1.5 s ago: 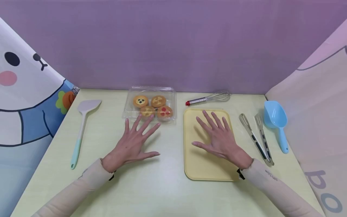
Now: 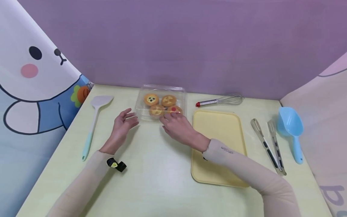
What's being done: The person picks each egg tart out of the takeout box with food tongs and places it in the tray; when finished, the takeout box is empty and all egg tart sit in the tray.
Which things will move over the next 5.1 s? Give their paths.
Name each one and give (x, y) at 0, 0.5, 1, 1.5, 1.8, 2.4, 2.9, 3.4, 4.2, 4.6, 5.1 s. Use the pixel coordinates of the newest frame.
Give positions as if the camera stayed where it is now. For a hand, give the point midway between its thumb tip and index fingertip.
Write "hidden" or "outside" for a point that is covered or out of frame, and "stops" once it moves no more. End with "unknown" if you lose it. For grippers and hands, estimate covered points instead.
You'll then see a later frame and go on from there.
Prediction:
clear plastic takeout box: (160, 105) (161, 105) (160, 106) (159, 110) (159, 110) (159, 110) (159, 111) (158, 110) (158, 113) (159, 121) (158, 129)
egg tart with yellow fruit pieces: (157, 112) (157, 112) (156, 112) (155, 118) (155, 118) (155, 119) (155, 119) (156, 119) (155, 125) (154, 137) (151, 148)
egg tart with blueberries: (151, 100) (151, 100) (151, 101) (150, 106) (150, 106) (150, 107) (150, 107) (150, 107) (148, 113) (147, 123) (145, 132)
egg tart with yellow fruit pieces: (169, 101) (169, 101) (168, 102) (168, 107) (168, 107) (166, 107) (166, 107) (168, 107) (167, 113) (167, 124) (166, 134)
egg tart with red fruit pieces: (175, 112) (175, 112) (174, 113) (174, 118) (174, 118) (172, 120) (170, 121) (174, 120) (173, 126) (173, 138) (171, 150)
left hand: (131, 114) (134, 113) (134, 115) (133, 120) (132, 120) (132, 121) (131, 117) (131, 105) (133, 112) (131, 122) (129, 131)
right hand: (161, 122) (164, 118) (164, 118) (163, 124) (163, 124) (162, 122) (167, 109) (182, 95) (187, 87) (187, 88) (188, 94)

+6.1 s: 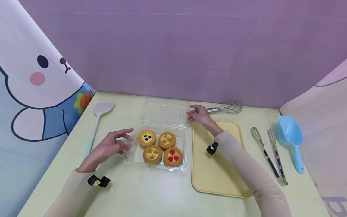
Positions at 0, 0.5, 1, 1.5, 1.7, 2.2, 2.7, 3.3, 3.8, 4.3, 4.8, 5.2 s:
metal food tongs: (272, 155) (272, 155) (272, 155) (272, 155) (272, 155) (267, 148) (262, 149) (261, 145) (245, 139) (225, 133) (197, 132) (176, 134)
right hand: (187, 110) (191, 112) (224, 122) (266, 143) (269, 145) (267, 143) (259, 143) (259, 139) (242, 135) (217, 132) (190, 134) (174, 136)

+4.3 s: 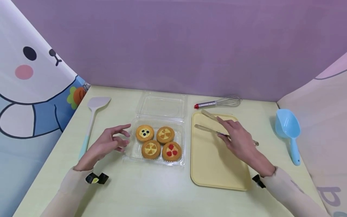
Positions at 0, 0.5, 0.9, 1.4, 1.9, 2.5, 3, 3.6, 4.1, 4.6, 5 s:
metal food tongs: (225, 129) (196, 128) (174, 131) (163, 128) (165, 129) (166, 131) (168, 131) (190, 123) (222, 118) (236, 119) (230, 120)
egg tart with yellow fruit pieces: (151, 149) (151, 149) (151, 149) (151, 149) (151, 150) (152, 149) (152, 148) (164, 134) (193, 123) (210, 118) (205, 120)
right hand: (216, 127) (188, 129) (172, 132) (159, 133) (158, 134) (161, 135) (165, 134) (183, 125) (210, 120) (226, 119) (221, 121)

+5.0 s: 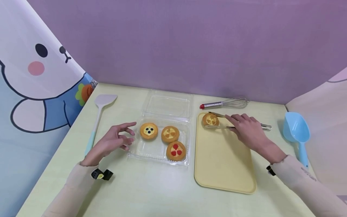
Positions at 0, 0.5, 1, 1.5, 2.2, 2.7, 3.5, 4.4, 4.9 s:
metal food tongs: (236, 122) (235, 122) (235, 122) (236, 122) (236, 122) (226, 120) (177, 125) (173, 132) (171, 136)
egg tart with blueberries: (149, 131) (149, 131) (149, 131) (149, 131) (149, 131) (149, 131) (149, 131) (151, 140) (151, 143)
right hand: (227, 123) (226, 123) (225, 122) (226, 122) (226, 121) (215, 119) (166, 128) (165, 134) (164, 137)

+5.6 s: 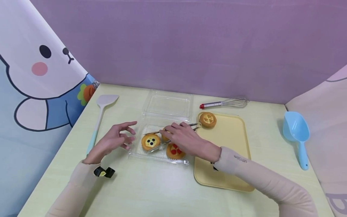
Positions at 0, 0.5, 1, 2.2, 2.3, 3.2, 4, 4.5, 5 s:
metal food tongs: (171, 134) (180, 130) (199, 127) (259, 128) (260, 129) (261, 128) stops
egg tart with blueberries: (151, 142) (157, 135) (174, 130) (231, 122) (233, 123) stops
right hand: (164, 138) (171, 132) (189, 128) (247, 127) (249, 127) stops

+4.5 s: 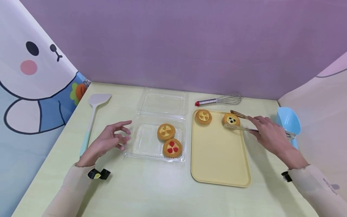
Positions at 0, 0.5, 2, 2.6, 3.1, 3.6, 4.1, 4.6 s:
metal food tongs: (258, 126) (258, 125) (195, 127) (192, 127) (186, 127) (176, 130) (172, 131) (171, 131)
egg tart with yellow fruit pieces: (166, 132) (166, 132) (166, 132) (166, 132) (160, 132) (151, 136) (150, 137) (149, 137)
right hand: (248, 125) (246, 124) (187, 128) (181, 128) (176, 129) (167, 131) (164, 132) (162, 133)

